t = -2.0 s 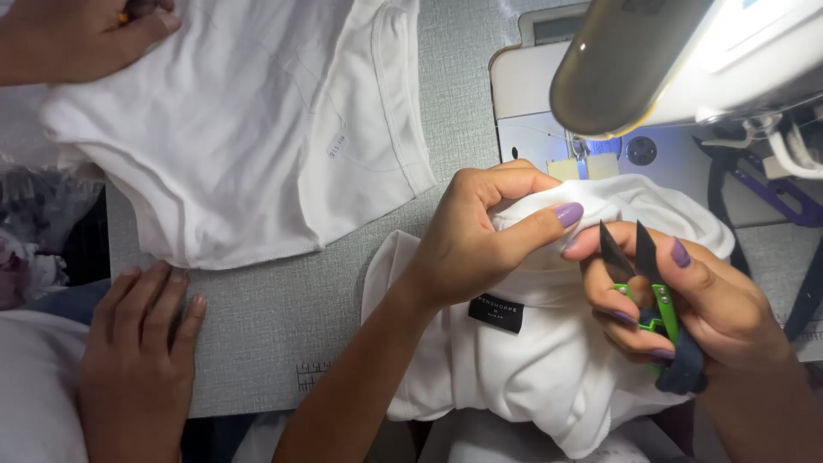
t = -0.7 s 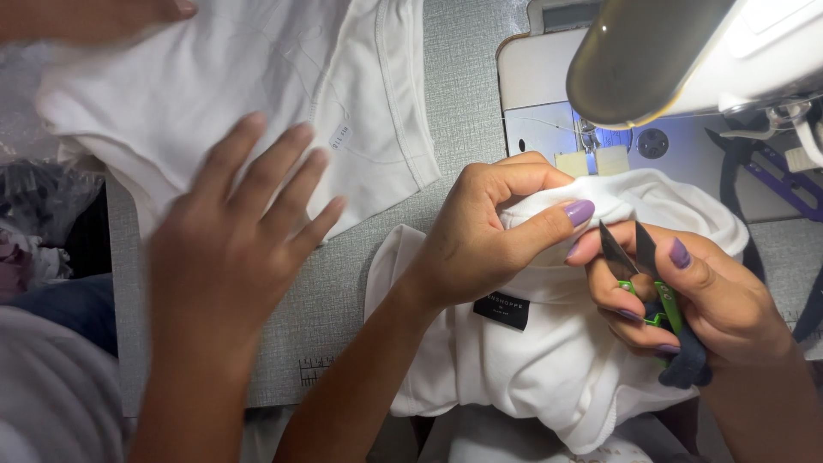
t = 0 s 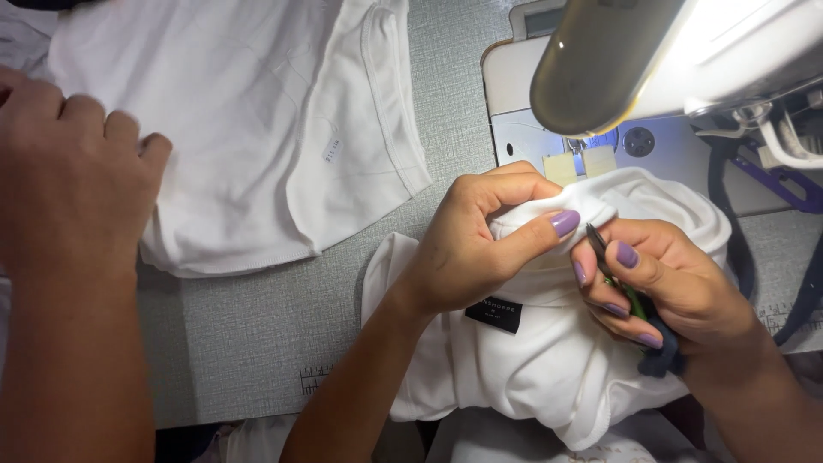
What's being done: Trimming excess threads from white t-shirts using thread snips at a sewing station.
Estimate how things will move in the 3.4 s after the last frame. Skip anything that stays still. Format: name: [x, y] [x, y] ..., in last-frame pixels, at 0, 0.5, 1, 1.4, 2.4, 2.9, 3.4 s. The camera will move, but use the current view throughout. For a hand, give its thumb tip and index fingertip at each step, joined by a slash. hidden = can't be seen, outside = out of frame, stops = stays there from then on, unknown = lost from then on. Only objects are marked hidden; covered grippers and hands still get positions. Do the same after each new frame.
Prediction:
green thread snips with navy cord: [622, 283] [627, 281] [629, 282] [628, 283] [638, 291] [642, 295] [647, 289]
right hand: [612, 248]/[587, 282] [629, 239]/[581, 282] stops

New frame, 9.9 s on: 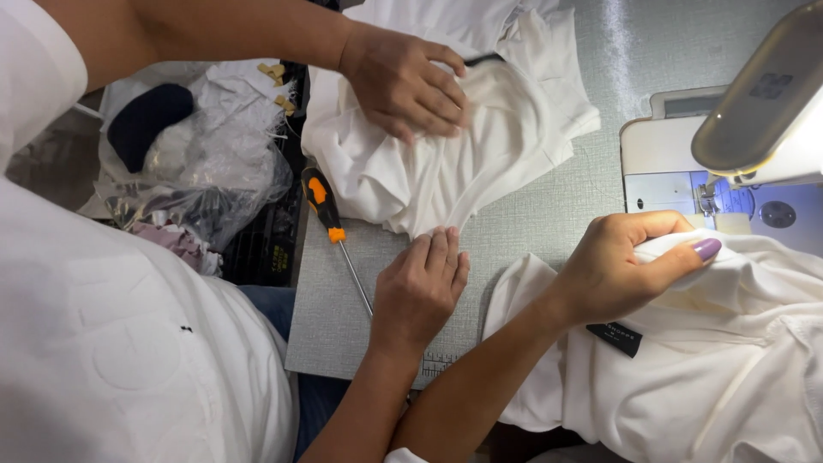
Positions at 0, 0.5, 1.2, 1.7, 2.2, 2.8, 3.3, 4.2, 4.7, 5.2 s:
green thread snips with navy cord: hidden [768, 347] [753, 341] [752, 340] [745, 339] [749, 344] [747, 343] stops
white t-shirt with black label: [682, 350] [663, 362] stops
left hand: [715, 248]/[694, 274] [705, 245]/[678, 277] [712, 246]/[686, 287] [708, 247]/[683, 286] [707, 248]/[692, 284] [706, 251]/[692, 283] [705, 252]/[688, 282] [707, 251]/[680, 285] [709, 250]/[680, 284] [719, 256]/[699, 298]

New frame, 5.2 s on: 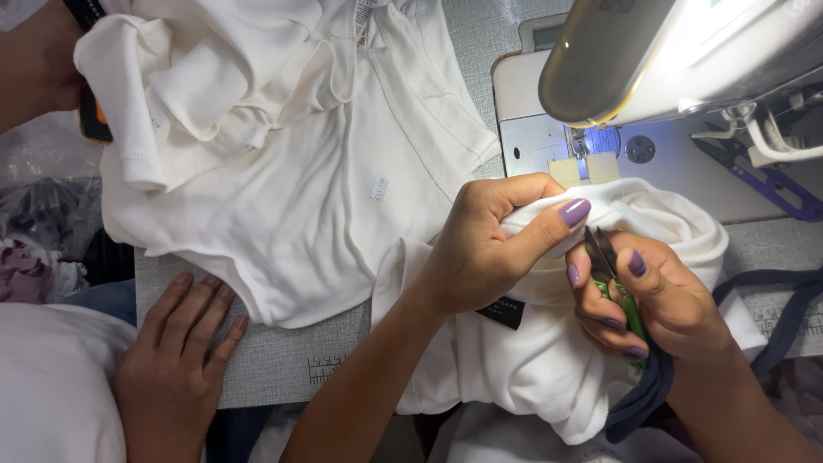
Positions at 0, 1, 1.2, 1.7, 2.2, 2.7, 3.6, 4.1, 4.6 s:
green thread snips with navy cord: [612, 284] [624, 284] [620, 275] [619, 269] [590, 255] [590, 260] [582, 255] stops
gooseneck sewing lamp: [604, 49] [604, 49] [604, 49] [604, 49] outside [713, 15] outside outside outside
left hand: [583, 205]/[568, 253] [576, 197]/[558, 238] [565, 194]/[550, 229] [547, 163]/[510, 62] [754, 44]/[652, 65] outside/[704, 76] [708, 51]/outside outside/[558, 45] outside/[603, 81]
right hand: [624, 253]/[576, 280] [650, 248]/[562, 245] [643, 238]/[561, 233] [570, 278]/[561, 240] [550, 256]/[538, 230] [548, 256]/[552, 263] [544, 255]/[533, 234] [544, 257]/[533, 235] [548, 255]/[552, 253]

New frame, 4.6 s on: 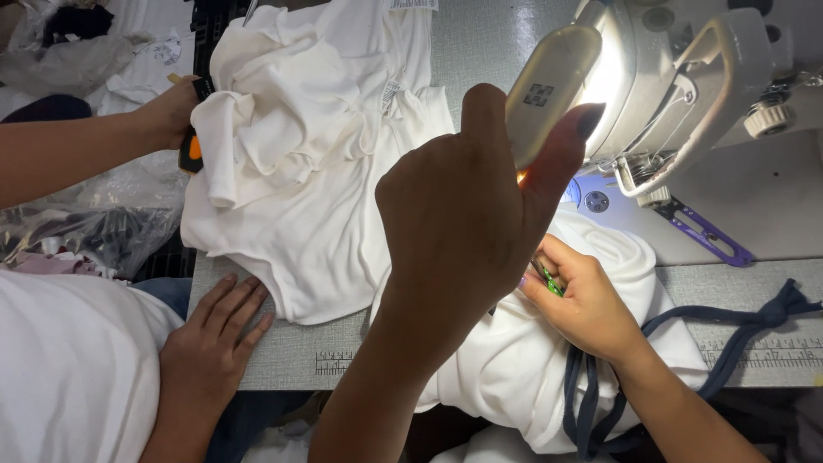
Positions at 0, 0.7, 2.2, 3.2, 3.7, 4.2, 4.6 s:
green thread snips with navy cord: [549, 279] [568, 274] [562, 260] [553, 268] [544, 269] stops
white t-shirt with black label: [521, 340] [521, 340] [504, 308] stops
gooseneck sewing lamp: [548, 93] [551, 117] stops
left hand: [587, 127]/[498, 143] [467, 86]/[428, 98] [498, 209]/[525, 198] [512, 222]/[526, 205] stops
right hand: [520, 278]/[523, 276] [535, 262]/[529, 249] [578, 228]/[526, 224] [564, 236]/[517, 236] [550, 236]/[511, 245] [551, 236]/[512, 245] [547, 238]/[521, 255]

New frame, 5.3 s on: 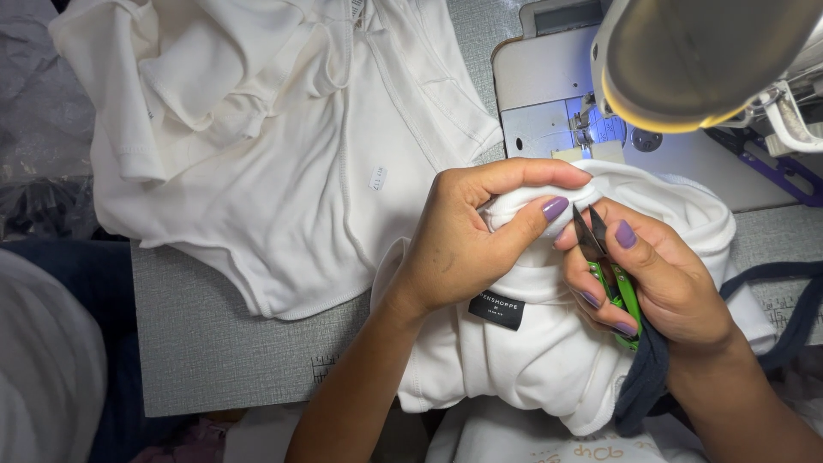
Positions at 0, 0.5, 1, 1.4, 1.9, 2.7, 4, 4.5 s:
left hand: [557, 201]/[582, 182] [557, 206]/[582, 185] [553, 203]/[583, 183] [552, 200]/[581, 182] [553, 204]/[583, 186] [545, 207]/[584, 186] [542, 192]/[560, 166] [540, 192]/[558, 167]
right hand: [612, 224]/[561, 244] [603, 226]/[573, 248] [613, 225]/[567, 247] [609, 220]/[563, 244] [609, 220]/[581, 252] [603, 216]/[566, 251] [623, 227]/[548, 223] [627, 223]/[552, 213]

